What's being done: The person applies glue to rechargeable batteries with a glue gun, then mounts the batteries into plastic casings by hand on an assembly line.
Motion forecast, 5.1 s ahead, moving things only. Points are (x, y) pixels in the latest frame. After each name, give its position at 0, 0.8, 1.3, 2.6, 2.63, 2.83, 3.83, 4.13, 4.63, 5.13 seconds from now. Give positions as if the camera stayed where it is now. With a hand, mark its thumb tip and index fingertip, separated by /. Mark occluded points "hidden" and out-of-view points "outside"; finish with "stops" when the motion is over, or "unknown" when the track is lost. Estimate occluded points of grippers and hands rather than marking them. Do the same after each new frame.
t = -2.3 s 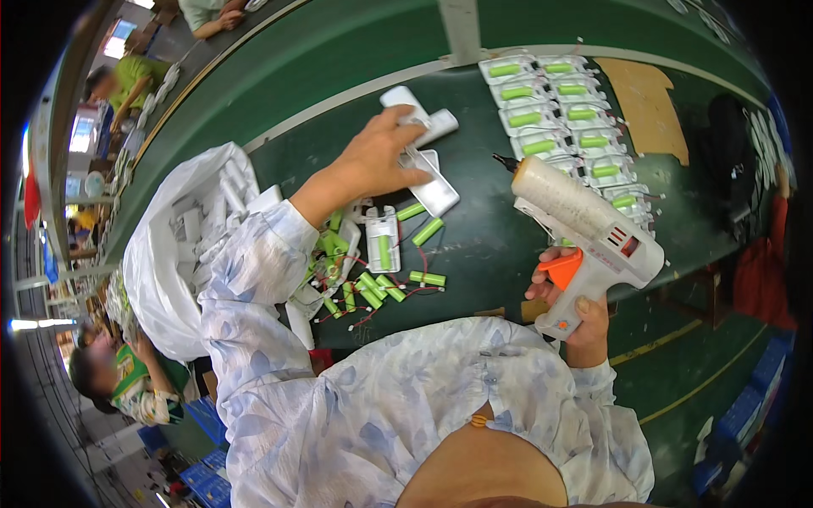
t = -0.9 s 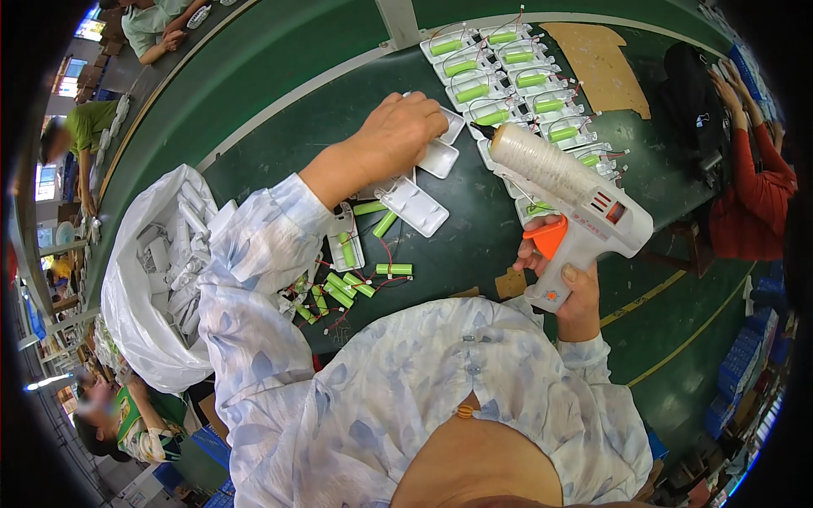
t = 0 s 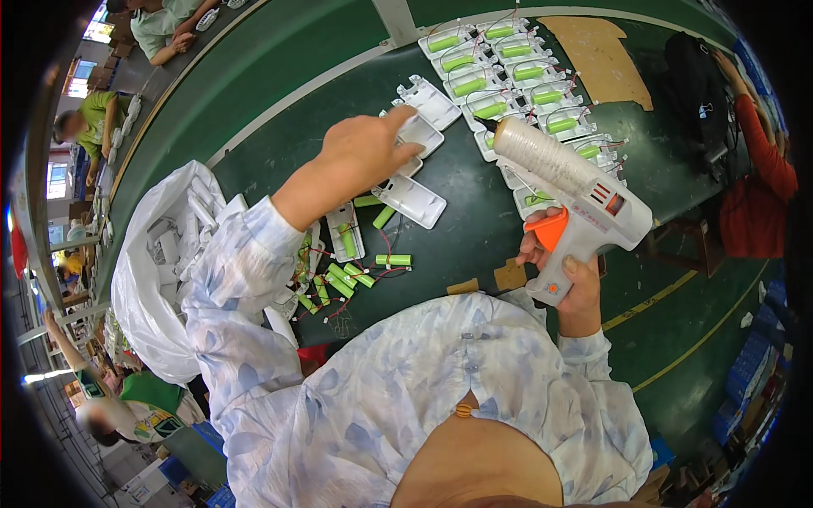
white hot glue gun with orange trigger: (581, 198) (582, 204) (579, 192) (561, 182) (562, 181) (563, 180) (565, 157) (549, 82) (438, 53) (434, 60)
white plastic casing: (429, 102) (379, 79) stops
white plastic casing: (419, 131) (402, 99) (388, 105) stops
white plastic casing: (412, 201) (412, 201) (410, 209) (428, 157) stops
white plastic casing: (344, 232) (344, 232) (344, 232) (334, 218) (335, 217) (327, 190) (441, 198) stops
green battery with wire lead: (367, 199) (367, 199) (367, 199) (367, 199) (367, 199) (367, 199) (379, 198) (341, 143) hidden hidden
green battery with wire lead: (348, 243) (348, 243) (348, 243) (335, 228) (335, 225) (333, 223) (322, 213) stops
left hand: (410, 144)/(413, 117) (396, 128)/(401, 116) (416, 192)/(417, 186) (318, 203)/(322, 195) (318, 203)/(322, 195) (309, 194)/(318, 187) (366, 198)/(378, 186) (339, 142)/(349, 126) (321, 124)/(317, 118) (318, 111)/(318, 111)
right hand: (571, 260)/(543, 207) (573, 269)/(546, 216) (571, 264)/(544, 209) (557, 257)/(531, 198) (557, 257)/(531, 198) (557, 253)/(532, 196) (565, 230)/(535, 182) (558, 168)/(513, 128) (450, 106)/(448, 106) (443, 108)/(445, 110)

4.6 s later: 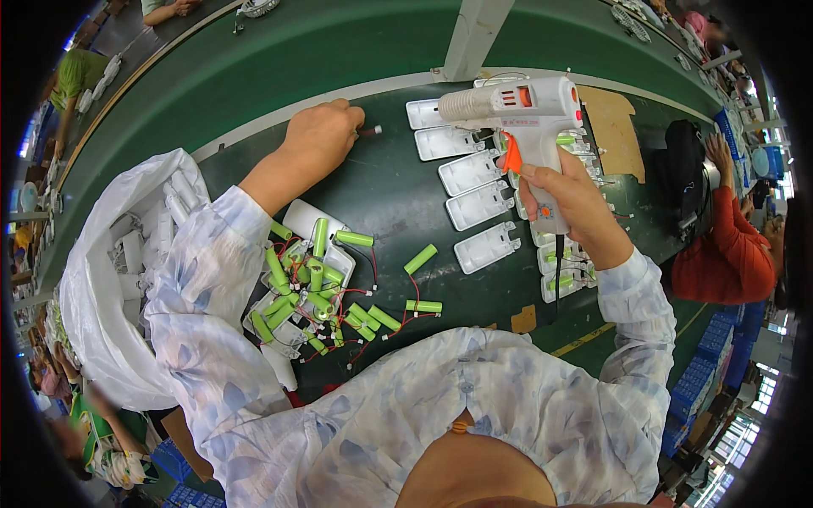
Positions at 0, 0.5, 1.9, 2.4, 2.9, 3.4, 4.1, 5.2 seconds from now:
white hot glue gun with orange trigger: (523, 112) (512, 114) (533, 117) (540, 127) (531, 151) (541, 156) (547, 152) (552, 191)
green battery with wire lead: (420, 259) (420, 259) (417, 263) (414, 212) (422, 170) (429, 132) (446, 140) (446, 140)
green battery with wire lead: (384, 317) (384, 317) (384, 317) (384, 317) (384, 317) (384, 317) (384, 317) (378, 198)
left hand: (353, 136)/(349, 128) (352, 120)/(350, 120) (425, 249)/(415, 230) (411, 201)/(418, 194) (365, 181)/(367, 171) (435, 118)/(433, 113) (440, 188)/(432, 178) (375, 188)/(366, 177)
right hand: (525, 167)/(513, 162) (513, 165)/(504, 163) (531, 163)/(521, 166) (540, 175)/(523, 177) (534, 201)/(520, 201) (544, 204)/(523, 199) (543, 202)/(528, 198) (554, 244)/(540, 234)

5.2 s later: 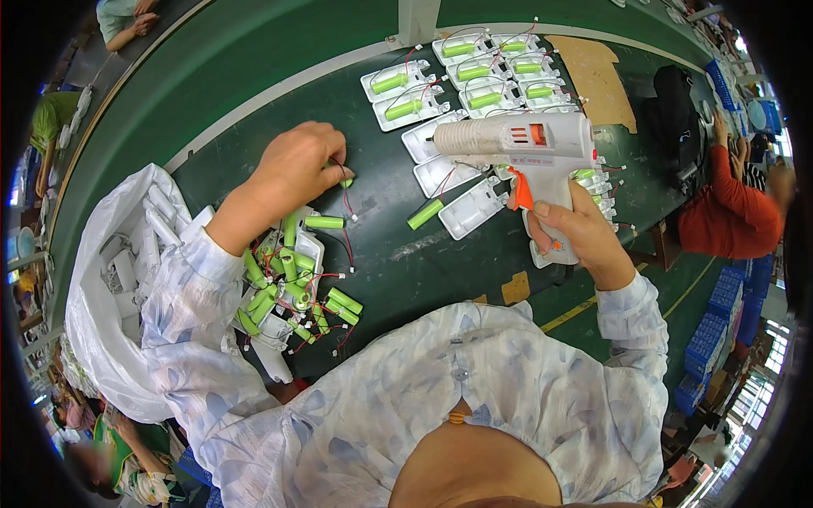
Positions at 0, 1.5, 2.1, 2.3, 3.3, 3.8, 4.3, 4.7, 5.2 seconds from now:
white hot glue gun with orange trigger: (528, 147) (547, 159) (544, 149) (546, 157) (535, 199) (549, 199) (551, 204) (551, 192) (552, 200)
green battery with wire lead: (344, 179) (438, 132) (433, 138) stops
green battery with wire lead: (426, 213) (426, 213) (422, 206) (416, 216) (439, 183) (451, 167) (449, 171) (443, 178) (443, 178)
left hand: (341, 169)/(330, 160) (438, 125)/(441, 117) (416, 217)/(401, 199) (405, 225)/(393, 207) (406, 225)/(403, 217) (452, 159)/(448, 154) (448, 156)/(453, 145) (379, 168)/(386, 151) (357, 189)/(360, 172)
right hand: (537, 205)/(521, 196) (552, 217)/(528, 204) (546, 200)/(526, 199) (549, 211)/(534, 208) (541, 252)/(530, 245) (551, 251)/(535, 235) (553, 260)/(534, 239) (549, 245)/(537, 236) (548, 252)/(538, 247)

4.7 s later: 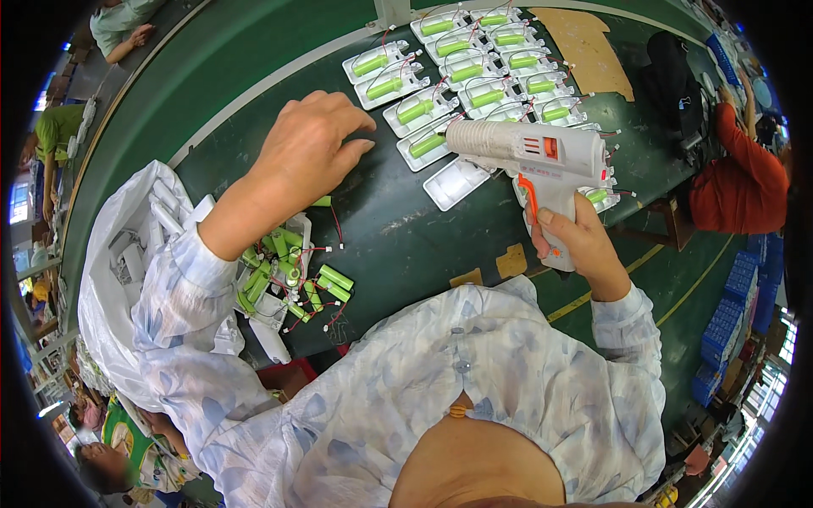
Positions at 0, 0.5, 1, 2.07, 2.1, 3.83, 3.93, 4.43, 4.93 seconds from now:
white hot glue gun with orange trigger: (540, 159) (543, 168) (552, 166) (554, 172) (552, 174) (539, 164) (528, 162) (545, 179) (547, 200)
long translucent glue stick: hidden hidden hidden hidden hidden hidden hidden (704, 38) (739, 239)
left hand: (361, 145)/(366, 127) (342, 166)/(344, 150) (301, 239)/(299, 227) (298, 192)/(293, 170) (295, 185)/(290, 164) unknown
right hand: (541, 214)/(530, 206) (542, 222)/(533, 218) (555, 221)/(534, 186) (575, 226)/(535, 194) (573, 224)/(534, 192) (524, 210)/(501, 203) (529, 213)/(505, 205) (531, 227)/(517, 212) (531, 229)/(518, 208)

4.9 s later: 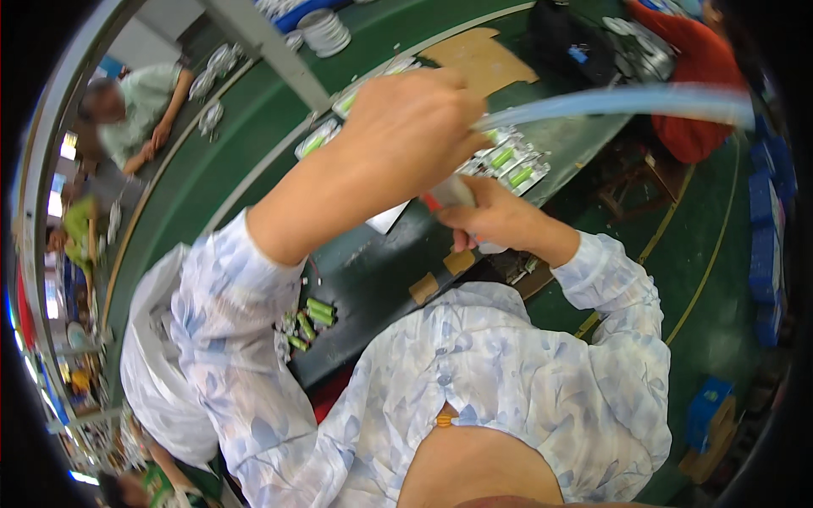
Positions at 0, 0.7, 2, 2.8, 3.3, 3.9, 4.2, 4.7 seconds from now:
white hot glue gun with orange trigger: (452, 190) (461, 170) (472, 199) (478, 202) (477, 203) (483, 205) (488, 200) (480, 197)
green battery with wire lead: hidden hidden (370, 214) (346, 238) (350, 238) (393, 208) (380, 206) (380, 206)
long translucent glue stick: (616, 102) (602, 116) (604, 138) (616, 149) (618, 153) (617, 159) (628, 163) (620, 156)
left hand: (478, 135)/(451, 121) (299, 233)/(297, 223) (375, 196)/(381, 192) (352, 248)/(345, 229) (352, 227)/(352, 222) (394, 198)/(396, 198) (376, 177)/(379, 165) (348, 178)/(356, 162)
right hand: (441, 217)/(435, 208) (480, 214)/(462, 203) (483, 239)/(473, 235) (489, 242)/(478, 236) (486, 245)/(481, 242) (492, 246)/(479, 235) (494, 244)/(484, 234) (488, 240)/(481, 235)

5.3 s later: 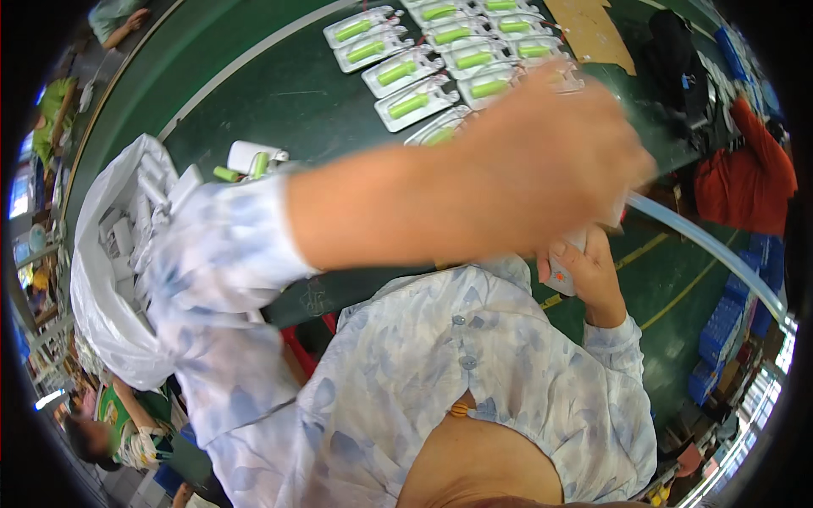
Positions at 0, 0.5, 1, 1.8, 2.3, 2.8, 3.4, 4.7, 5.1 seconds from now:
white hot glue gun with orange trigger: (569, 260) (539, 176) (576, 196) (572, 137) (573, 173) (580, 189) (568, 186) (587, 179) (603, 186)
white plastic casing: (357, 27) (357, 27) (357, 27) (357, 27) (357, 27) (353, 6) (367, 15) (379, 7) (379, 7)
white plastic casing: (370, 50) (370, 50) (370, 50) (370, 50) (370, 50) (365, 27) (373, 34) (386, 26) (386, 26)
white plastic casing: (400, 71) (400, 71) (400, 71) (400, 71) (400, 71) (389, 45) (392, 57) (436, 49) (445, 50)
white plastic casing: (414, 103) (414, 103) (414, 103) (414, 103) (414, 103) (414, 103) (414, 103) (441, 78) (455, 80)
white plastic casing: (438, 130) (438, 130) (450, 137) (444, 87) (432, 96) (428, 107) (428, 107) (415, 100) (428, 104)
green battery with wire lead: (353, 29) (353, 29) (353, 29) (353, 29) (353, 29) (349, 9) (364, 15) (377, 6) (377, 6)
green battery with wire lead: (365, 51) (365, 51) (365, 51) (365, 51) (365, 51) (356, 31) (367, 36) (381, 27) (381, 27)
green battery with wire lead: (396, 72) (396, 72) (396, 72) (396, 72) (396, 72) (379, 46) (379, 57) (413, 47) (422, 49)
green battery with wire lead: (408, 105) (408, 105) (408, 105) (408, 105) (408, 105) (408, 105) (408, 105) (409, 76) (425, 78)
green battery with wire lead: (440, 135) (440, 135) (444, 137) (441, 86) (424, 97) (414, 107) (414, 107) (400, 98) (413, 103)
long translucent glue stick: (719, 249) (713, 331) (701, 272) (693, 258) (688, 249) (685, 270) (668, 260) (675, 263) (682, 269)
left hand: (600, 196)/(625, 167) (635, 290)/(656, 265) (435, 173)/(425, 159) (431, 111)/(417, 100) (400, 108)/(378, 106) outside (350, 0)/outside (408, 113)/(356, 49) (419, 126)/(371, 54)
right hand: (554, 240)/(541, 225) (551, 255)/(540, 222) (566, 251)/(552, 209) (570, 179)/(550, 178) (566, 228)/(539, 184) (570, 242)/(547, 200) (553, 235)/(535, 208) (570, 241)/(549, 196) (578, 258)/(558, 180)

